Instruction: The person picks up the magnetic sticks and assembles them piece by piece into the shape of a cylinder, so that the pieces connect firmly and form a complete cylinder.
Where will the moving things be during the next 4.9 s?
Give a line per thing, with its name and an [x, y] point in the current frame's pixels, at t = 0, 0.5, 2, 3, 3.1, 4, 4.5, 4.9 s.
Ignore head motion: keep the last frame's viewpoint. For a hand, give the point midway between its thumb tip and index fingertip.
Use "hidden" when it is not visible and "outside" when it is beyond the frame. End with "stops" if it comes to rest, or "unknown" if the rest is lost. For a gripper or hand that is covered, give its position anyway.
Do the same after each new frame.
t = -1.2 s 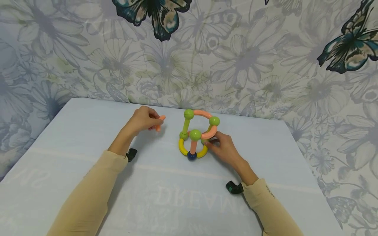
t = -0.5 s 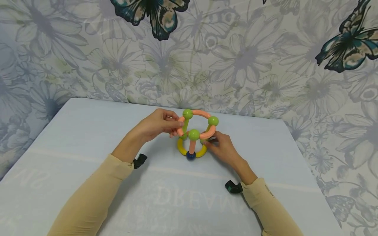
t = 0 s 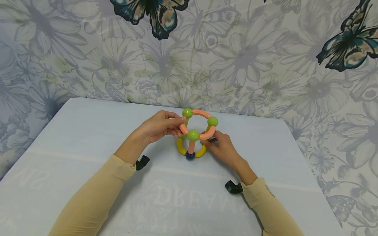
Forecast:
curved pink magnetic stick: [183, 127] [181, 126] [181, 126] [180, 125] [180, 125] [179, 126] [184, 127] [194, 129]
magnetic stick-and-ball cylinder frame: [196, 134] [195, 133] [191, 132] [191, 132] [191, 132] [191, 133] [191, 130] [191, 127]
left hand: [180, 122] [181, 130] [170, 123] [176, 113] [176, 113] [174, 123] [171, 132] [170, 137]
right hand: [198, 139] [199, 136] [202, 131] [200, 126] [199, 127] [184, 157] [188, 152] [196, 143]

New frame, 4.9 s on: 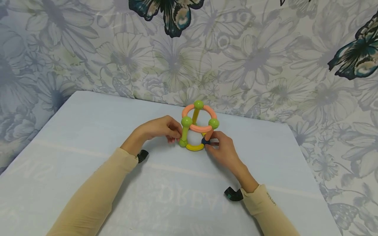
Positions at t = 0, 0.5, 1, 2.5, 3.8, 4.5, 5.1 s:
curved pink magnetic stick: [201, 129] [201, 130] [201, 131] [213, 135] [215, 114] [213, 109] [212, 110]
magnetic stick-and-ball cylinder frame: [197, 127] [197, 126] [197, 128] [197, 135] [200, 125] stops
left hand: [176, 136] [181, 110] [182, 112] [182, 134] [182, 135] [181, 136] [184, 133]

